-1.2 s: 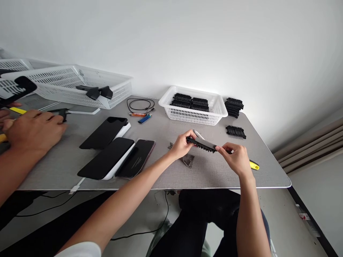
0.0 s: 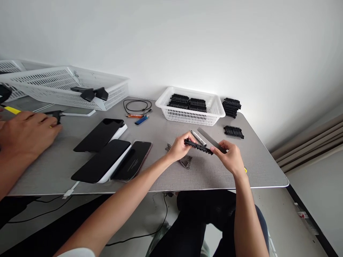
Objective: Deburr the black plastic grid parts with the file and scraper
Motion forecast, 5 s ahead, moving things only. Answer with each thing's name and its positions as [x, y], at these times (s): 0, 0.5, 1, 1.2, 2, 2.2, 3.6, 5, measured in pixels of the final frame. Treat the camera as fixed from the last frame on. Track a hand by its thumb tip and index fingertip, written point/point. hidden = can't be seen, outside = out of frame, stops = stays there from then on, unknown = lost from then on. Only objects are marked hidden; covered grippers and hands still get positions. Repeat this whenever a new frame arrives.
black plastic grid part: [198, 147] [200, 149] [201, 149] [201, 148] [204, 139] [203, 139] [202, 139] [199, 131]
metal file with yellow-black handle: [221, 148] [219, 148] [220, 147] [218, 147] [228, 145] [226, 144] [226, 144] [221, 152]
left hand: [192, 145]/[192, 144] [193, 146]/[195, 146] [190, 147]/[194, 148] [190, 146]/[192, 147] [193, 137]/[196, 128] [191, 137]/[195, 127] [199, 144]/[197, 134] [194, 137]/[194, 129]
right hand: [211, 147]/[219, 154] [209, 147]/[218, 154] [208, 145]/[218, 152] [212, 144]/[217, 150] [217, 141]/[224, 142] [216, 141]/[223, 142] [217, 140]/[223, 145] [211, 143]/[220, 156]

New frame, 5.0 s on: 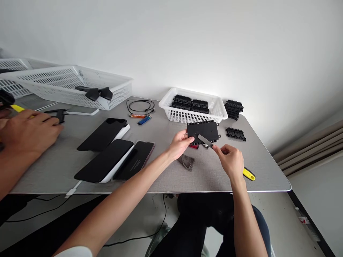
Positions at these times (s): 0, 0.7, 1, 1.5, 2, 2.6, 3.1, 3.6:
black plastic grid part: [203, 133] [203, 137] [203, 139] [201, 137] [202, 139] stops
metal file with yellow-black handle: [224, 155] [232, 155] [232, 156] [235, 156] [238, 155] [232, 152] [226, 156] [224, 159]
right hand: [214, 145]/[223, 158] [221, 147]/[230, 158] [220, 147]/[229, 158] [223, 148]/[232, 158] [228, 147]/[235, 158] [226, 147]/[227, 151] [219, 150]/[219, 153] [221, 142]/[220, 141]

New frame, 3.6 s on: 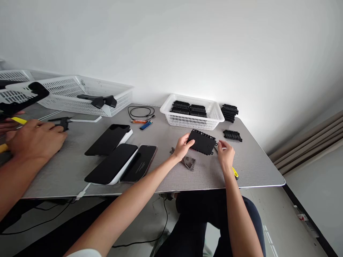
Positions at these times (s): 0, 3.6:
black plastic grid part: [202, 142] [210, 139]
left hand: [196, 140]/[197, 133] [124, 107]/[198, 83]
right hand: [220, 143]/[218, 141] [211, 148]/[216, 144]

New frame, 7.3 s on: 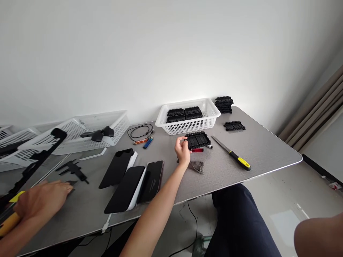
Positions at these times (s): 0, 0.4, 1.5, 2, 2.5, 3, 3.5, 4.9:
black plastic grid part: [197, 141] [197, 140] [198, 142] [198, 143] [196, 144] [197, 145] [199, 143] [205, 141]

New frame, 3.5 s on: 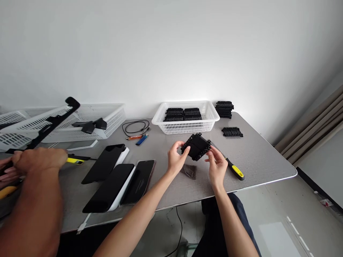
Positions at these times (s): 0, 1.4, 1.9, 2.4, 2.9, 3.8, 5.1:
black plastic grid part: [196, 146] [202, 145] [203, 145] [202, 145] [204, 149] [189, 146] [174, 143]
gray sandpaper piece: [188, 171] [188, 171] [188, 171] [188, 171] [188, 171] [188, 171] [196, 158]
left hand: [188, 147]/[186, 146] [180, 142]/[183, 141] [183, 143]/[185, 148] [196, 153]/[194, 146] [197, 156]/[201, 155] [179, 146]/[191, 138] [187, 148]/[160, 145]
right hand: [210, 152]/[209, 147] [209, 154]/[212, 147] [210, 154]/[212, 148] [212, 152]/[212, 148] [212, 151]/[213, 144] [191, 161]/[188, 171] [196, 154]/[195, 155]

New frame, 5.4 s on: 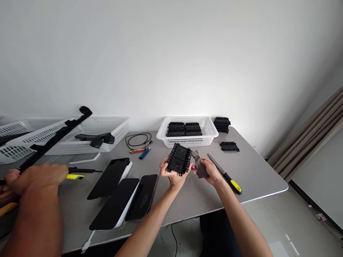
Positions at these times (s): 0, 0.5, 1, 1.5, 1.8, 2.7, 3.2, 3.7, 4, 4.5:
black plastic grid part: [179, 159] [180, 159] [188, 138] [188, 128] stops
gray sandpaper piece: [199, 166] [196, 162] [195, 126] [199, 119] [203, 127] [202, 121] [200, 127] [201, 127] [199, 127] [196, 119]
left hand: [191, 163]/[170, 165] [191, 163]/[172, 167] [177, 137]/[181, 134] [179, 118]/[189, 120] [179, 120]/[187, 123] [180, 119]/[189, 121] [175, 118]/[187, 118] [176, 119]/[189, 119] [176, 118]/[187, 118] [179, 119]/[188, 121]
right hand: [199, 160]/[199, 159] [195, 153]/[195, 153] [195, 130]/[195, 127] [199, 120]/[198, 120] [201, 123]/[201, 119] [200, 121]/[201, 119] [200, 119]/[201, 123] [202, 118]/[203, 121] [199, 119]/[198, 124] [200, 123]/[195, 117]

